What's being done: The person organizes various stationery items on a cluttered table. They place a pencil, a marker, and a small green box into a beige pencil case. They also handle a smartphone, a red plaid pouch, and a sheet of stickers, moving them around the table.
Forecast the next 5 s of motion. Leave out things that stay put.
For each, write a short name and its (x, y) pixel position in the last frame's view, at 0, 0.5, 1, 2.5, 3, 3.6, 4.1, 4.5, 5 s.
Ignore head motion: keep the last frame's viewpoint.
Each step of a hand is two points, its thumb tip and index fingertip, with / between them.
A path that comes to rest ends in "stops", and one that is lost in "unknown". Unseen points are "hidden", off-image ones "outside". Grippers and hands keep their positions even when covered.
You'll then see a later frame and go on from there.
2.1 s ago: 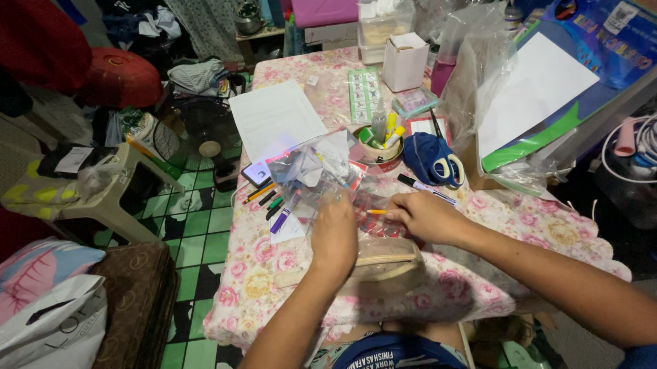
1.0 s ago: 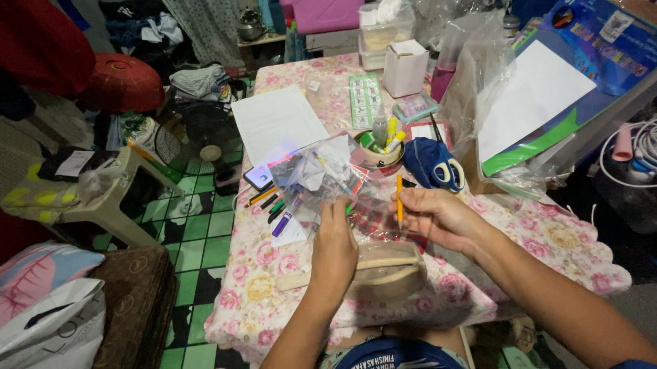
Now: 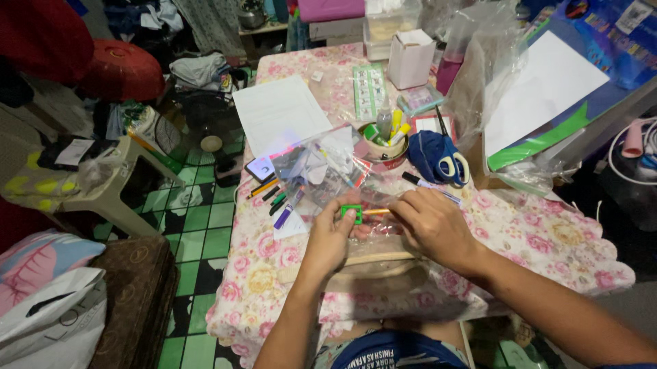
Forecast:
short yellow pencil: (380, 211) (376, 213) (372, 213) (480, 243) stops
green pencil sharpener: (351, 213) (357, 213) (355, 211) (304, 252) (268, 266) (262, 275) stops
beige mesh pencil case: (378, 264) (378, 264) (378, 264) (380, 281) (393, 259) (345, 245) (322, 165) (338, 156) (348, 135)
clear plastic bag of paper scraps: (323, 169) (323, 169) (323, 169) (323, 169) (323, 169) (323, 176) (313, 193) (316, 185) (328, 176)
left hand: (353, 211)/(358, 200) (366, 212)/(368, 206) (364, 211)/(365, 204) (307, 263)/(300, 240) (272, 265)/(264, 252) (334, 234)/(331, 197) (317, 193)/(323, 171) (324, 189)/(326, 152) (317, 168)/(325, 127)
right hand: (394, 223)/(393, 212) (393, 226)/(382, 211) (382, 217)/(380, 218) (428, 275)/(422, 246) (444, 270)/(426, 266) (402, 239)/(386, 229) (353, 174)/(342, 171) (359, 171)/(344, 174) (382, 177)/(377, 158)

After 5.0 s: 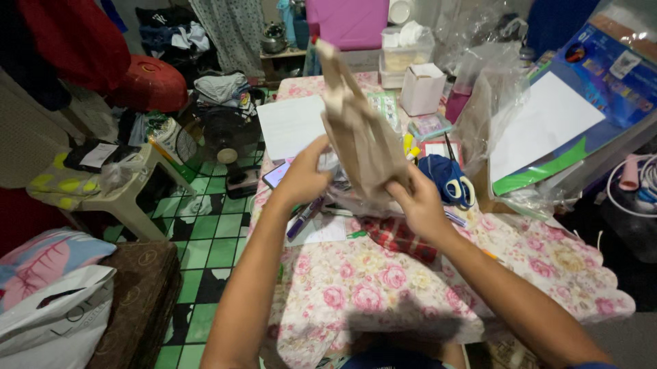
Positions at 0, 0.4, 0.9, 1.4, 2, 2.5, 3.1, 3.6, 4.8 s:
short yellow pencil: (490, 254) (490, 254) (490, 254) (466, 241) (354, 289) (370, 276) stops
beige mesh pencil case: (361, 144) (351, 266) (365, 280) (369, 279) (364, 289) (370, 281) stops
clear plastic bag of paper scraps: (339, 182) (347, 144) (342, 162) stops
clear pen with black ends: hidden hidden hidden hidden hidden hidden (446, 173) (308, 202) (309, 207)
left hand: (330, 174)/(340, 136) (322, 136)/(331, 76) (342, 220)/(355, 185) (272, 267)/(277, 243) (313, 295)/(322, 279) (285, 281)/(289, 266) (278, 254)/(282, 243) (278, 229)/(280, 215) (287, 221)/(285, 217)
right hand: (391, 185)/(387, 167) (395, 278)/(381, 264) (410, 314)/(396, 282) (475, 249)/(475, 241) (377, 301)/(370, 289) (420, 226)/(424, 222) (454, 206)/(455, 199) (303, 217)/(302, 209) (307, 213)/(307, 210)

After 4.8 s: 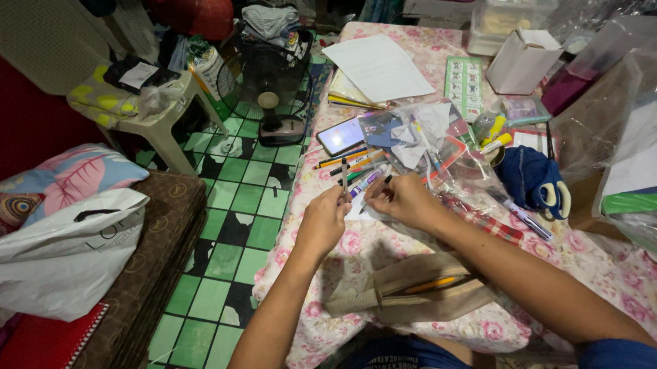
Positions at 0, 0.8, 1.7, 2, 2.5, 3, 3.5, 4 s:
clear pen with black ends: (375, 194) (365, 191) (376, 184) (377, 182) (385, 177) (393, 179) (386, 180) (399, 182)
right hand: (371, 200)/(371, 196) (368, 192)/(368, 186) (379, 187)/(377, 180) (379, 190)/(376, 182) (385, 185)/(383, 176) (391, 188)/(390, 179) (386, 187)/(387, 181) (399, 192)/(398, 186)

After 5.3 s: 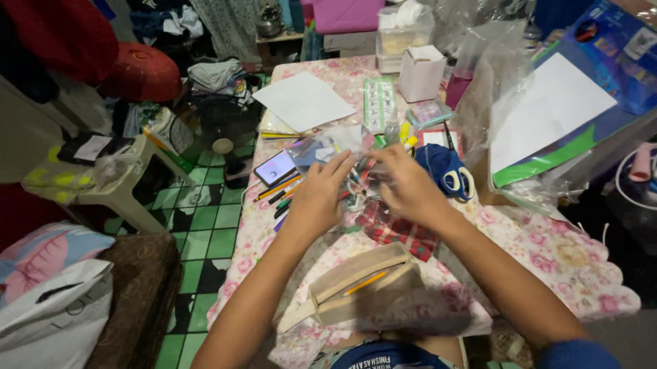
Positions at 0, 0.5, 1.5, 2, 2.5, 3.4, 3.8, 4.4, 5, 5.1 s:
clear pen with black ends: (363, 166) (372, 188) hidden hidden hidden hidden hidden hidden hidden hidden
bunch of purple, green and black markers: (283, 210) (283, 210) (283, 210) (278, 208) (285, 211) (285, 181) (361, 201) (331, 254) (344, 271) (344, 276)
left hand: (332, 200)/(352, 158) (280, 245)/(285, 230) (255, 268)/(252, 251) (260, 200)/(268, 181) (267, 199)/(264, 186) (275, 201)/(276, 189) (279, 211)/(282, 200) (329, 294)/(337, 268) (334, 288)/(336, 257) (335, 293)/(340, 261)
right hand: (385, 184)/(371, 152) (366, 194)/(358, 202) (371, 266)/(356, 257) (295, 201)/(285, 188) (291, 197)/(289, 191) (300, 184)/(281, 174) (356, 224)/(349, 216) (342, 271)/(341, 249) (378, 268)/(370, 263) (389, 276)/(378, 266)

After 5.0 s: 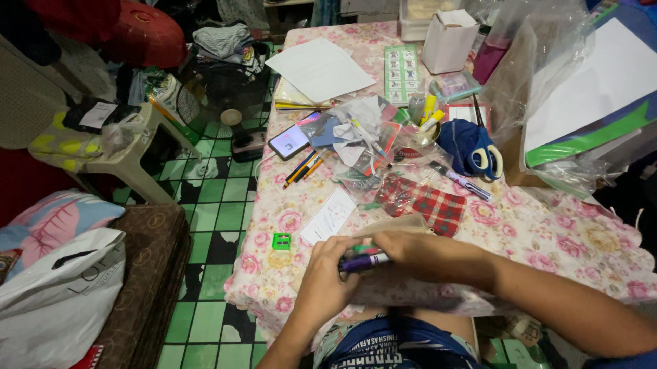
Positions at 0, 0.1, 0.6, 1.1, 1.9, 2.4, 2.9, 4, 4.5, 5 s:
beige mesh pencil case: (390, 272) (391, 272) (397, 270) (400, 276) (401, 265) (401, 265) (401, 265) (402, 268) (405, 263) (405, 260)
small white paper slip: (328, 216) (328, 216) (328, 216) (318, 231) (467, 220) (493, 244) (504, 243) stops
bunch of purple, green and black markers: (365, 258) (364, 263) (384, 264) (406, 258) stops
bunch of orange pencils and pens: (304, 168) (304, 168) (304, 168) (304, 168) (304, 168) (316, 163) (306, 158) (422, 220) (422, 243) (418, 245)
left hand: (352, 274)/(355, 244) (354, 280)/(359, 248) (362, 275)/(373, 251) (366, 271)/(371, 253) (290, 253)/(280, 232) (317, 187)/(307, 169) (300, 173)/(296, 166) (399, 241)/(401, 227) (371, 261)/(381, 247) (371, 260)/(388, 229)
right hand: (397, 256)/(388, 251) (407, 264)/(396, 254) (412, 270)/(414, 264) (313, 215)/(304, 208) (467, 220)/(465, 196) (462, 221)/(455, 198) (452, 327)/(436, 318) (431, 263)/(406, 234) (433, 269)/(433, 249) (445, 251)/(448, 238)

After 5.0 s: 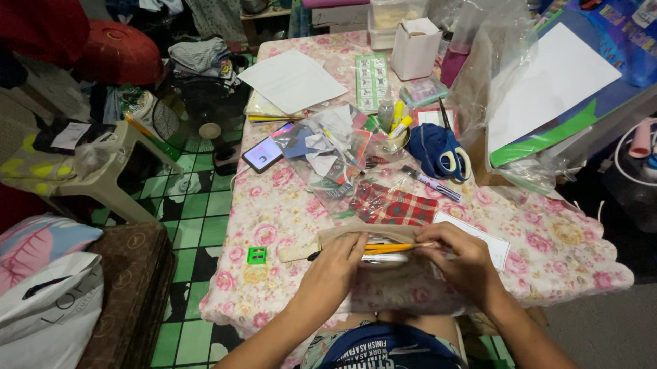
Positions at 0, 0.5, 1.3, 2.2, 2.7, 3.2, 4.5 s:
bunch of orange pencils and pens: (388, 247) (378, 246) (370, 249) (374, 251) stops
left hand: (350, 265)/(364, 233) (344, 265)/(356, 246) (333, 269)/(321, 251) (337, 247)/(347, 229) (338, 246)/(350, 242) (343, 250)/(354, 236) (362, 251)/(360, 237)
right hand: (421, 251)/(422, 238) (422, 259)/(418, 247) (421, 253)/(422, 240) (412, 262)/(408, 239) (412, 261)/(412, 247) (417, 271)/(417, 240) (408, 263)/(406, 253)

